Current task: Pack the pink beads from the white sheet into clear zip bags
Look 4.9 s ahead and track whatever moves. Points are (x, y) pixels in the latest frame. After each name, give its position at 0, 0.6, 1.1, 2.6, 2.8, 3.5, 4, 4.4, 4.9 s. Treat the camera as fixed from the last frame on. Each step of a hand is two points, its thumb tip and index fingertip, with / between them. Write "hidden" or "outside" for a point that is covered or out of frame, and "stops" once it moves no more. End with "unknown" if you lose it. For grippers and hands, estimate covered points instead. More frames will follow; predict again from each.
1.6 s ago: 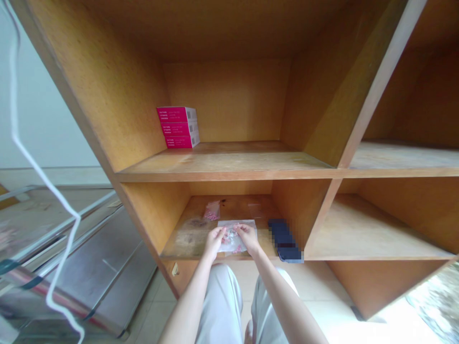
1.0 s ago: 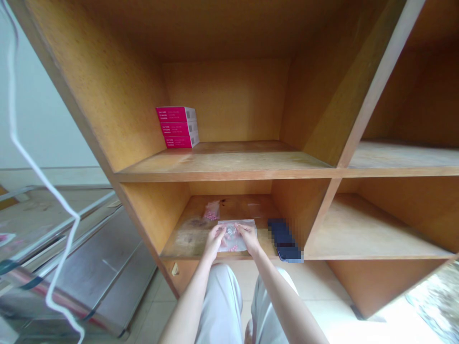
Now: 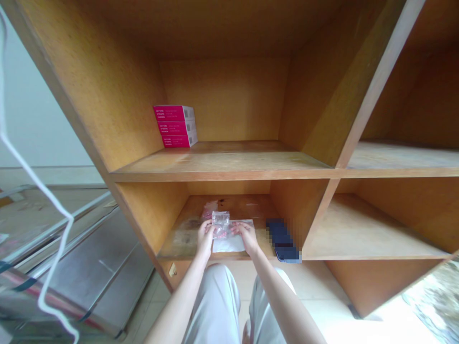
clear zip bag of pink beads: (221, 225) (207, 207) hidden (210, 210) stops
clear zip bag: hidden hidden hidden hidden hidden hidden hidden (252, 208) (234, 215)
left hand: (216, 225)/(214, 222) (202, 203)/(201, 200) unknown
right hand: (238, 225)/(234, 226) (238, 227)/(234, 227) (238, 227)/(234, 226) (237, 227)/(233, 227) (236, 228)/(232, 227) (243, 218)/(240, 216) (252, 217)/(254, 219) (254, 211)/(253, 213) (239, 226)/(239, 223)

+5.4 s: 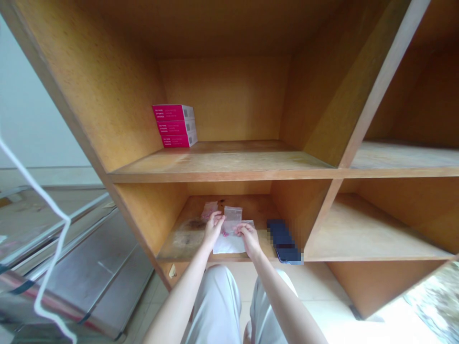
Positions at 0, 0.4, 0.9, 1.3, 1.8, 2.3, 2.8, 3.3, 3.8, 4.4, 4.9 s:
clear zip bag: (232, 219) (232, 219) (232, 228) (233, 231) (232, 232) (236, 232) (238, 228) (238, 228) (239, 227) (236, 225) (234, 226)
left hand: (224, 218)/(221, 215) (227, 215)/(225, 214) (229, 222)/(233, 226) (233, 223)/(234, 227) (233, 224)/(235, 227) (236, 225)/(237, 227) (238, 227)/(237, 230) (237, 228)/(238, 231) (238, 226)/(237, 230) (238, 232)/(240, 216) (237, 235)/(237, 217)

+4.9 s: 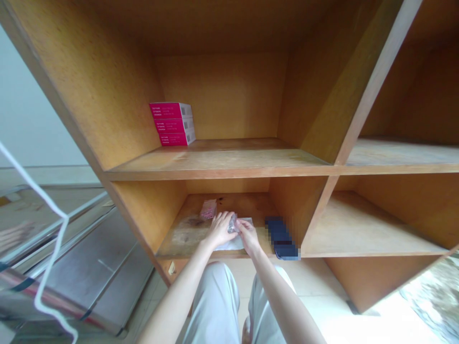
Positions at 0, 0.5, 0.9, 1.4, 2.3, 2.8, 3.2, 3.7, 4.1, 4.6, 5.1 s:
clear zip bag: (232, 224) (231, 224) (231, 225) (227, 224) (220, 226) stops
left hand: (235, 232)/(235, 214) (235, 231)/(232, 214) (236, 232)/(233, 217) (231, 229)/(226, 216) (220, 230)/(215, 222) (220, 232)/(215, 223) (220, 233)/(215, 222) (219, 234)/(214, 222) (217, 229)/(212, 222) stops
right hand: (239, 222)/(237, 222) (236, 224)/(235, 229) (237, 223)/(236, 231) (240, 222)/(236, 224) (230, 233)/(225, 230) (229, 228)/(226, 229) (218, 225)/(217, 228) (217, 229)/(215, 232) (225, 226)/(221, 228) (223, 230)/(223, 233) (225, 229)/(225, 234)

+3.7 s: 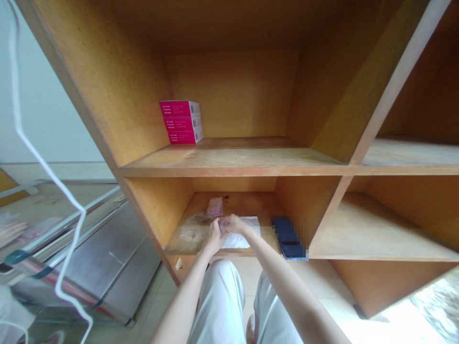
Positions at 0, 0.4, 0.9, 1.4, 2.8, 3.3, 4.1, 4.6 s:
right hand: (224, 227)/(221, 230) (232, 224)/(228, 226) (230, 228)/(230, 231) (231, 227)/(231, 232) (230, 227)/(228, 230) (230, 227)/(229, 230) (232, 226)/(231, 230) (224, 221)/(222, 225)

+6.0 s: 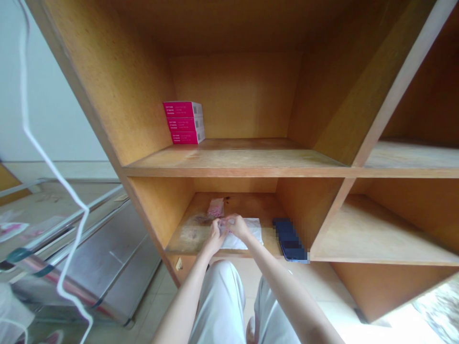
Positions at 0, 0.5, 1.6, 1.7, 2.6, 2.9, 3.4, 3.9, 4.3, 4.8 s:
right hand: (226, 222)/(223, 223) (230, 226)/(225, 227) (225, 219)/(221, 222) (229, 218)/(225, 220) (232, 223)/(229, 224) (227, 220)/(223, 220) (229, 222)/(223, 223) (231, 231)/(229, 233) (231, 222)/(228, 223) (230, 221)/(225, 223)

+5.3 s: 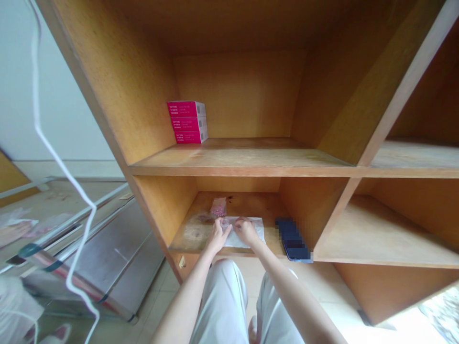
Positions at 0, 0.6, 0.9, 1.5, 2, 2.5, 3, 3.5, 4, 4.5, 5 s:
clear zip bag: (227, 223) (224, 224) (225, 223) (234, 220) (237, 224) (238, 227) (237, 229) (237, 227) (237, 229) stops
pink beads: hidden hidden hidden (229, 225) (233, 230) (233, 233) (232, 234) (236, 233) (237, 235) stops
left hand: (229, 227)/(224, 220) (228, 227)/(224, 221) (228, 229)/(223, 220) (232, 231)/(222, 218) (229, 228)/(227, 223) (236, 218)/(236, 215) (235, 222)/(236, 224) stops
right hand: (236, 226)/(234, 229) (226, 220)/(223, 223) (224, 227)/(224, 224) (243, 215)/(240, 215) (248, 219)/(246, 217) (247, 220)/(246, 216) (245, 221)/(244, 218) (245, 221)/(244, 224) stops

